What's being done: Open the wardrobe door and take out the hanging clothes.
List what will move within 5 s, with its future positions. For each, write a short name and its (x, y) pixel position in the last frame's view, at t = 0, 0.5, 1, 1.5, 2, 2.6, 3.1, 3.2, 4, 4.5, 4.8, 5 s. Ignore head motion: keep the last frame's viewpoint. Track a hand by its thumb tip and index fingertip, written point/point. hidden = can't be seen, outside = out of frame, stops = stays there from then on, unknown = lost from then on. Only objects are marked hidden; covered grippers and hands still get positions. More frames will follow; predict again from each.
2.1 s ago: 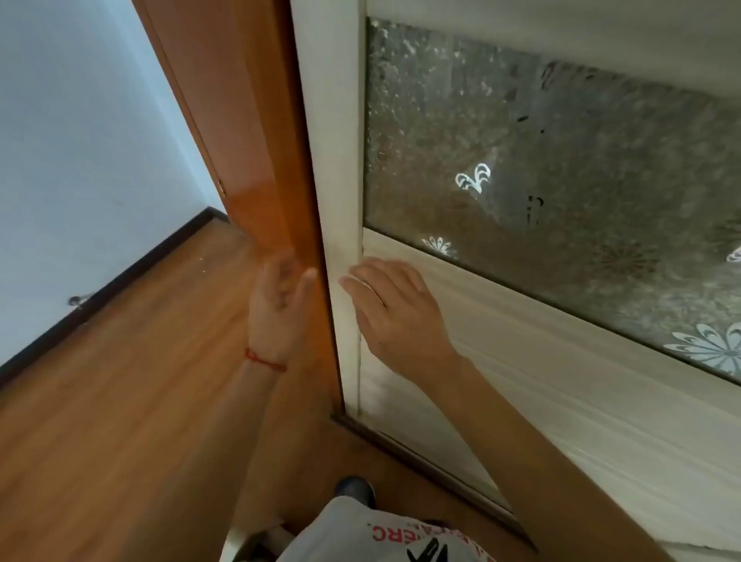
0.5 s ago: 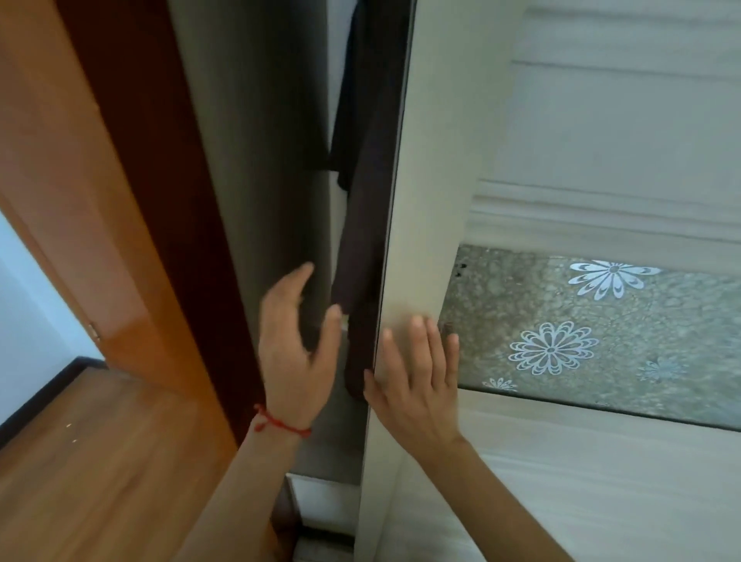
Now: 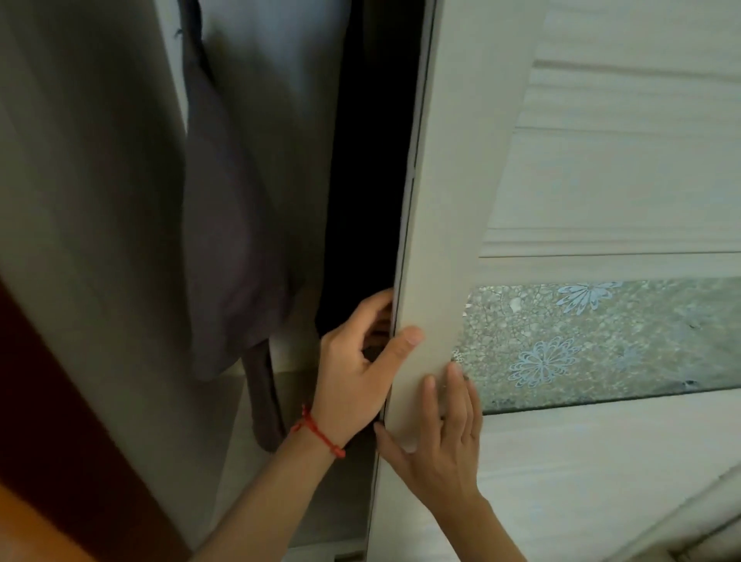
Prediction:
white sliding wardrobe door with patterned band: (614, 342) outside outside outside stops
navy garment with white print on purple hanger: hidden (506, 220) (506, 220) (506, 220) (509, 200) (484, 189) (517, 166) (521, 162) (451, 406) outside hidden hidden
black pants with white drawstring on purple hanger: hidden (546, 274) (546, 274) (546, 274) (557, 263) (555, 242) (547, 212) (546, 223) (586, 431) outside hidden hidden
left hand: (418, 327)/(413, 287) (515, 283)/(512, 258) (482, 89)/(469, 31) (492, 52)/(481, 13) (489, 34)/outside (501, 0)/(467, 14) outside outside (514, 289)/(520, 313) outside unknown
right hand: (378, 411)/(429, 370) (540, 394)/(581, 371) (652, 389)/(700, 368) (667, 377)/(715, 345) (714, 35)/outside (666, 26)/(667, 24) outside/(673, 2) (668, 14)/(658, 31) (695, 366)/(682, 372) unknown

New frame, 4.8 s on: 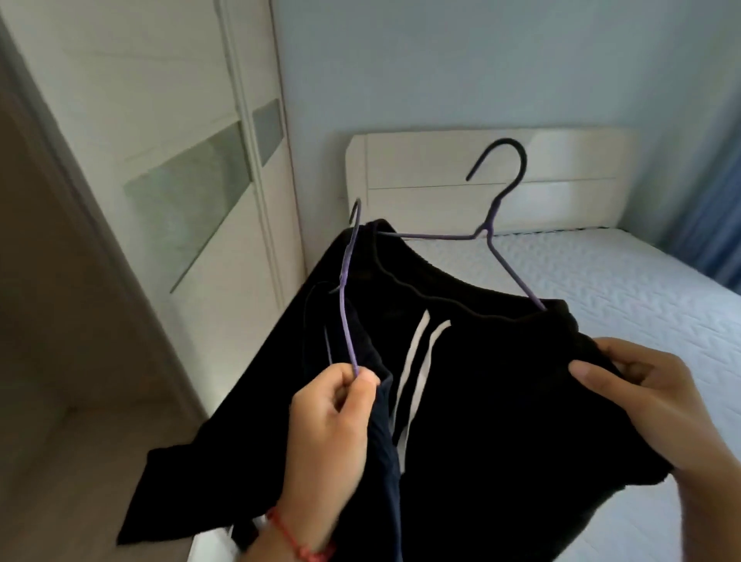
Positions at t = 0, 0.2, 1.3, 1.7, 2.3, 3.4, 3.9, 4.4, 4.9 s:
navy garment with white print on purple hanger: (373, 487) (461, 447) (620, 494) (577, 441) stops
black pants with white drawstring on purple hanger: (486, 429) (582, 423) (712, 523) (659, 454) stops
left hand: (368, 363)/(361, 408) (458, 335)/(451, 374) (613, 402)/(601, 402) (406, 366)/(403, 359) outside unknown
right hand: (560, 362)/(554, 357) (669, 381)/(667, 369) outside (488, 357)/(489, 348) (25, 364)/(53, 356) unknown

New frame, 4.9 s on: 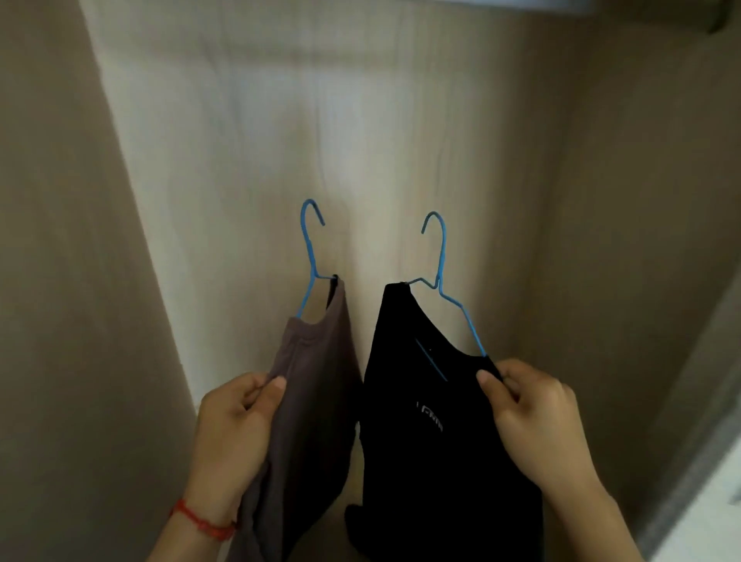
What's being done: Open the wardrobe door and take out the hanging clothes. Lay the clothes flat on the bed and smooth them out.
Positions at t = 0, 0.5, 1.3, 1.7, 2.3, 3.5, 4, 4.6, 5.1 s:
gray cat-print T-shirt on blue hanger: (307, 440) outside hidden hidden hidden hidden hidden hidden hidden
black logo T-shirt on blue hanger: (446, 458) outside hidden hidden hidden hidden hidden hidden hidden
left hand: (284, 373)/(293, 397) (452, 488)/(463, 510) unknown
right hand: (478, 368)/(486, 388) outside unknown

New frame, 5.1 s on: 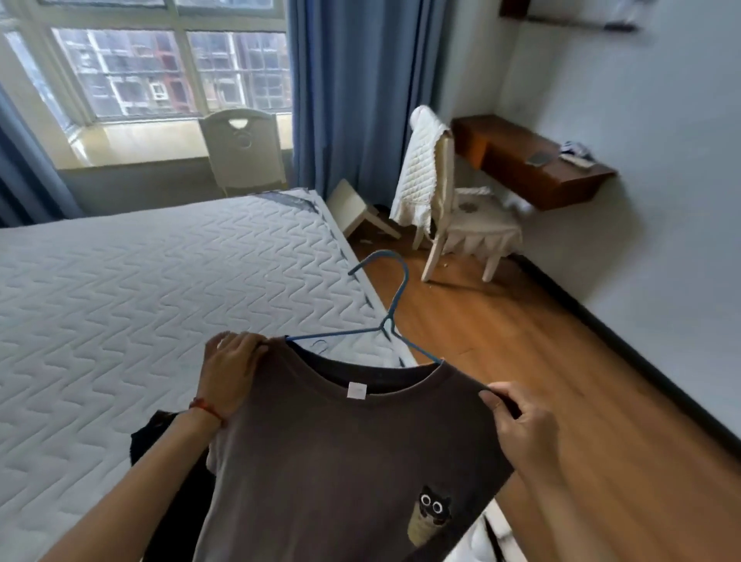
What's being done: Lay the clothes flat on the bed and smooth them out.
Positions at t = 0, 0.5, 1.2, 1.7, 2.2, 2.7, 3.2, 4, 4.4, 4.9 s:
gray cat-print T-shirt on blue hanger: (347, 481) (569, 498) outside outside outside (735, 356) (587, 258) (440, 168) (403, 137) (371, 105)
left hand: (264, 344)/(264, 349) (504, 278)/(495, 285) (688, 329)/(654, 315) (670, 379)/(657, 368) (668, 416)/(649, 405) (536, 340)/(524, 337) (479, 274)/(470, 274) (376, 213)/(369, 216) (348, 153)/(342, 154) (315, 122)/(302, 114)
right hand: (476, 391)/(482, 382) outside outside outside outside outside (611, 225)/(610, 231) (453, 142)/(454, 147) (408, 111)/(409, 114) (363, 75)/(358, 73)

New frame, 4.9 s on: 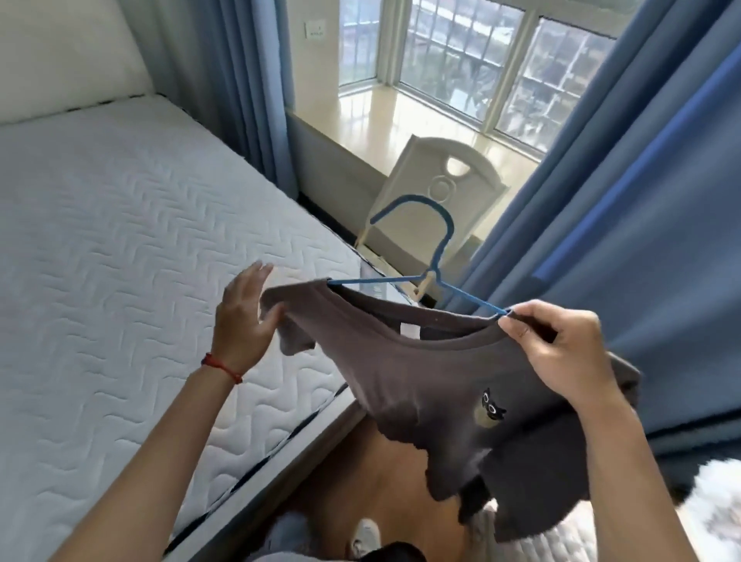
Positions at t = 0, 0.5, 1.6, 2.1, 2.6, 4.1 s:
gray cat-print T-shirt on blue hanger: (446, 400) (342, 314) (300, 254) (292, 278) (301, 284) (302, 301)
left hand: (281, 302)/(270, 268) (203, 277)/(207, 279) (189, 229)/(190, 232) (191, 249)/(189, 256) (270, 268)/(261, 267) (298, 295)/(286, 287)
right hand: (496, 317)/(503, 294) (399, 206)/(396, 202) (294, 174)/(294, 176) (273, 205)/(273, 208) (314, 224)/(315, 226) (337, 234)/(338, 228)

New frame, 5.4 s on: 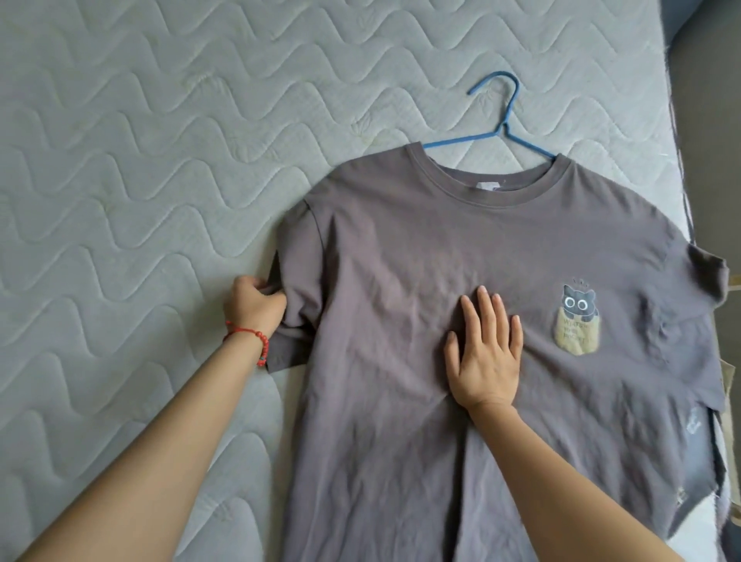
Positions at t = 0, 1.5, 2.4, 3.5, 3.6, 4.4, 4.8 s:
gray cat-print T-shirt on blue hanger: (486, 371) (458, 379) (453, 380) (455, 275) stops
left hand: (278, 292)/(268, 286) (347, 478)/(328, 481) outside/(294, 550) outside outside outside outside
right hand: (454, 331)/(468, 298) (598, 498)/(624, 475) outside outside outside outside outside

